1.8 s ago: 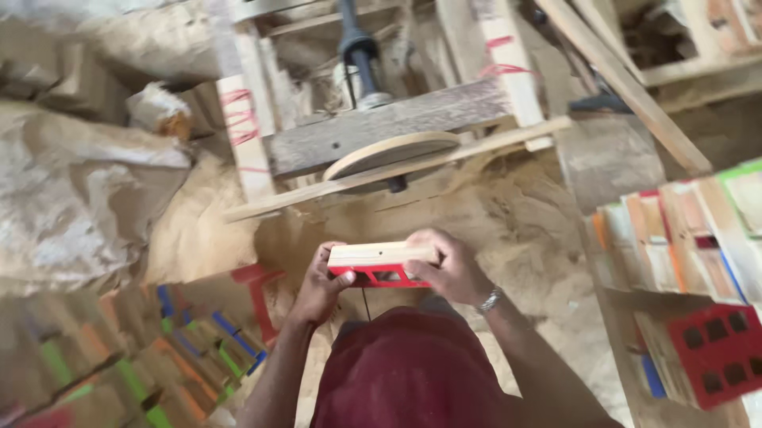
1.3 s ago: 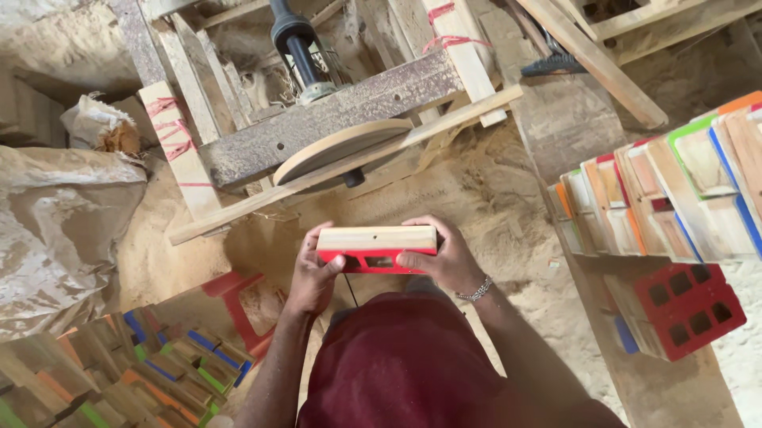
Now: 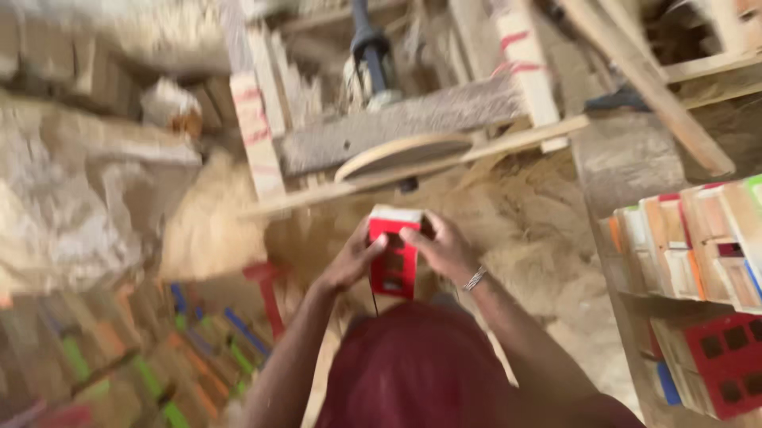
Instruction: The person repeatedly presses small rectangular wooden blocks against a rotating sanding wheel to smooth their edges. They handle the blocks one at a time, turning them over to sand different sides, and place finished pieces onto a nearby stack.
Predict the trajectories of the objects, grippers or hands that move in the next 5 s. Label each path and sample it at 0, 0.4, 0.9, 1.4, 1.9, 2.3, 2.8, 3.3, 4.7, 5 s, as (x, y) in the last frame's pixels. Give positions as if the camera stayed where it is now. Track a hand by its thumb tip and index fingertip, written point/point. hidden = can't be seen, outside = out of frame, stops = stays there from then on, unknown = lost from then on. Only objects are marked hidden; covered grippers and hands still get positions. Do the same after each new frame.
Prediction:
red-faced wooden block with three square holes: (394, 252) (394, 229) (382, 212) (536, 284) (717, 366) (713, 352) hidden hidden hidden hidden
red-faced wooden block with three square holes: hidden hidden hidden hidden hidden hidden outside outside (375, 240) (348, 221)
left hand: (382, 239)/(387, 222) (369, 244)/(385, 241) (352, 213)/(361, 215) (482, 306)/(495, 277) (466, 300)/(471, 283) (422, 277)/(419, 264) (341, 304)/(356, 280) outside (363, 248)/(364, 247) (339, 234)/(343, 232)
right hand: (409, 240)/(408, 225) (409, 189)/(410, 199) (416, 188)/(408, 199) (514, 283)/(511, 271) (679, 384)/(753, 364) (677, 364)/(751, 347) (448, 308)/(445, 282) (435, 314)/(429, 290) (426, 229)/(407, 233) (395, 206)/(385, 233)

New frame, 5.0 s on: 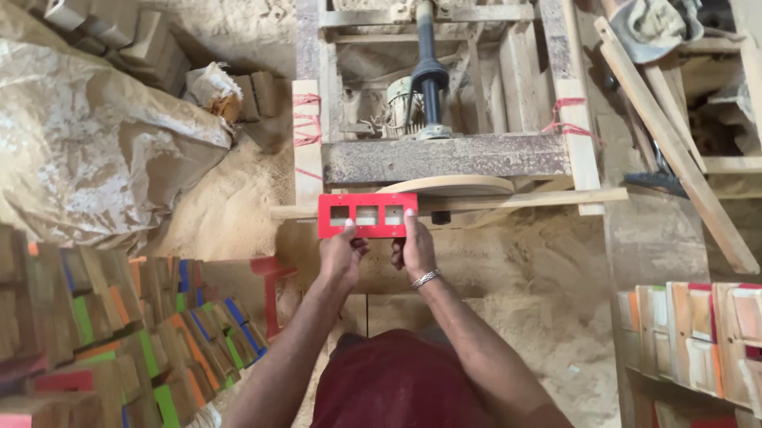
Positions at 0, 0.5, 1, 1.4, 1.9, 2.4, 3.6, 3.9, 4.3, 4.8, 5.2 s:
red-faced wooden block with three square holes: (368, 215) (482, 210) (499, 303) (412, 262) (475, 237) (459, 295) (506, 210) (501, 294) (418, 257) (463, 238) (508, 264)
left hand: (353, 226)/(357, 225) (468, 222)/(461, 222) (469, 310)/(443, 274) (398, 248)/(408, 254) (463, 228)/(459, 239) (440, 281)/(440, 264) (483, 221)/(472, 224) (463, 300)/(446, 272) (403, 245)/(411, 250) (452, 229)/(454, 238) (502, 243)/(495, 235)
right hand: (415, 211)/(399, 234) (523, 209)/(506, 230) (510, 291)/(518, 281) (427, 243)/(417, 252) (489, 222)/(477, 236) (479, 269)/(479, 254) (549, 209)/(525, 232) (512, 280)/(517, 276) (434, 240)/(413, 250) (477, 223)/(463, 235) (526, 243)/(509, 249)

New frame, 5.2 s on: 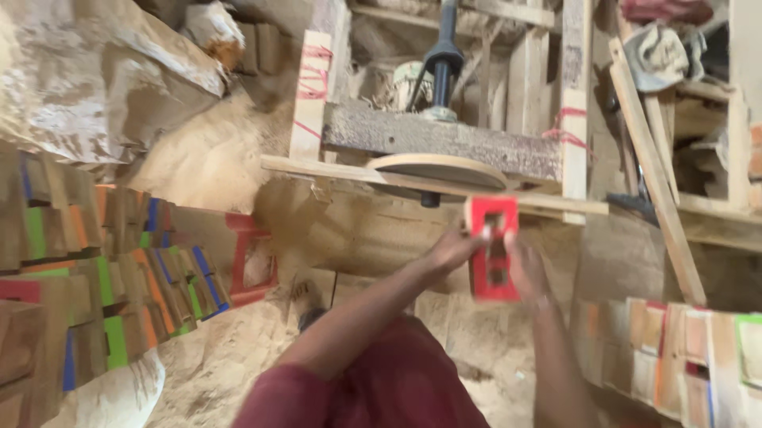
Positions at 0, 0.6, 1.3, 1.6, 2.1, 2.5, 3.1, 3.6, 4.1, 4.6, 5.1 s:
red-faced wooden block with three square holes: (493, 247) (440, 208) (408, 263) (410, 231) (386, 218) (424, 260) (439, 229) (401, 269) (399, 226) (417, 241) (529, 409)
left hand: (488, 233)/(483, 224) (406, 195)/(426, 198) (421, 232)/(422, 228) (381, 241)/(393, 256) (351, 205)/(362, 211) (384, 251)/(383, 237) (414, 205)/(429, 214) (414, 245)/(407, 235) (375, 238)/(390, 239) (388, 233)/(388, 237) (532, 384)/(521, 374)
right hand: (512, 236)/(493, 242) (480, 210)/(460, 218) (444, 245)/(432, 241) (440, 204)/(429, 209) (425, 205)/(410, 207) (459, 253)/(448, 248) (476, 231)/(458, 237) (438, 248)/(427, 244) (429, 192)/(428, 208) (458, 231)/(447, 232) (501, 417)/(528, 410)

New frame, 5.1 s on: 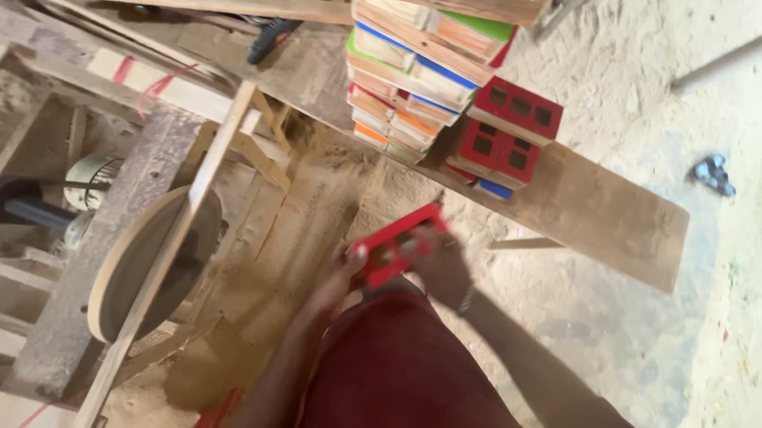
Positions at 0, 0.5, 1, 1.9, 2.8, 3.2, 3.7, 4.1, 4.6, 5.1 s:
red-faced wooden block with three square holes: (398, 244) (481, 142) hidden hidden hidden hidden hidden hidden hidden hidden
red-faced wooden block with three square holes: hidden hidden outside outside (203, 356) (190, 352) (192, 344) (193, 342) (212, 370) (257, 387)
left hand: (363, 246)/(367, 241) (314, 285)/(319, 286) outside outside (218, 365)/(223, 357) (211, 360)/(216, 351) (212, 348)/(216, 341) (216, 344)/(221, 338) (224, 391)/(219, 385) outside/(244, 414)
right hand: (406, 268)/(399, 244) (465, 178)/(482, 143) (354, 323)/(340, 300) outside (224, 302)/(233, 315) (200, 299)/(232, 321) (202, 291)/(233, 312) (201, 291)/(230, 314) (247, 315)/(272, 330) (309, 331)/(291, 327)

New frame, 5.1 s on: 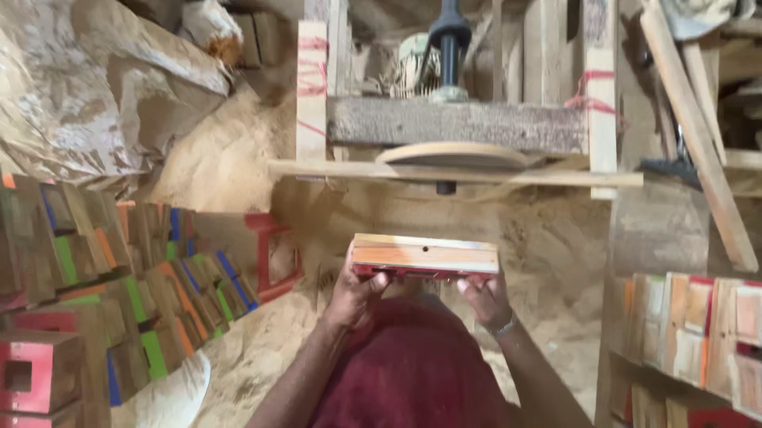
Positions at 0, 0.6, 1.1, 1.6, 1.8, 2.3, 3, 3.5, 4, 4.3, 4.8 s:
red-faced wooden block with three square holes: (425, 258) (432, 275) (438, 303) (438, 305) (438, 309) (461, 319) (506, 310) (491, 293) (408, 288) (385, 287) (408, 276)
hammer with wooden handle: (662, 109) (662, 109) (662, 109) (662, 109) (662, 109) (662, 109) (662, 109) (662, 109) (652, 87) (647, 68) (674, 71)
left hand: (388, 276)/(378, 242) (390, 283)/(382, 255) (363, 281)/(386, 266) (364, 277)/(386, 271) (370, 264)/(390, 274) (418, 302)/(418, 277) (507, 301)/(475, 260) (472, 286)/(465, 264) (387, 268)/(387, 248) (396, 267)/(401, 249) (383, 270)/(411, 249)
right hand: (462, 280)/(462, 262) (466, 290)/(473, 258) (462, 318)/(483, 276) (462, 326)/(482, 283) (461, 340)/(475, 312) (494, 357)/(494, 334) (532, 332)/(525, 331) (659, 184)/(663, 189) (643, 108)/(656, 100) (635, 101)/(647, 94) (647, 89)/(645, 95)

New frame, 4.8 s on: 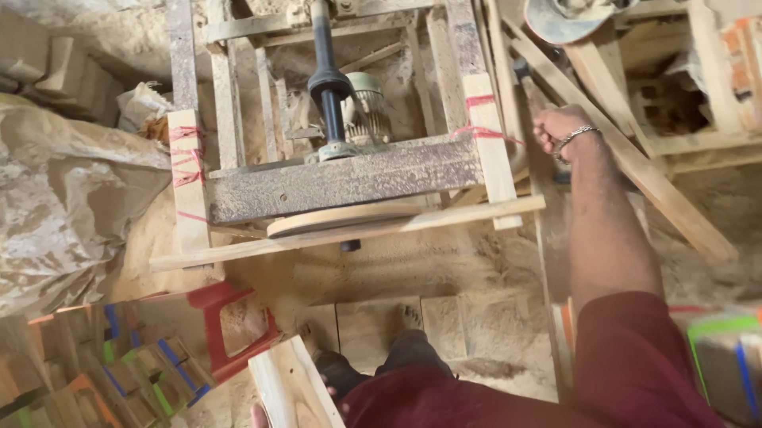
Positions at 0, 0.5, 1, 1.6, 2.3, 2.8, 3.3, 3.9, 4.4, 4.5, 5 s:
red-faced wooden block with three square holes: (294, 386) (243, 360) (200, 374) (200, 361) (226, 402) (277, 404) (267, 393) (319, 374) (339, 260) (341, 252) (389, 233)
hammer with wooden handle: (542, 107) (458, 336) (288, 406) (287, 386) (480, 308) (591, 164) (566, 187) stops
left hand: (260, 389)/(300, 352) (180, 367)/(241, 329) (136, 395)/(201, 339) (145, 380)/(208, 328) (167, 415)/(215, 366) (218, 410)/(259, 374) (203, 405)/(261, 359) (276, 377)/(280, 345) (313, 269)/(321, 264) (316, 263)/(325, 257) (367, 239)/(364, 248)
right hand: (537, 120)/(537, 126) (417, 369)/(431, 350) outside/(290, 415) outside/(315, 406) (469, 362)/(465, 346) (592, 180)/(601, 166) (563, 200)/(581, 192) (338, 420)/(349, 375) (382, 256)/(371, 268) (379, 245)/(371, 263) (426, 220)/(413, 246)

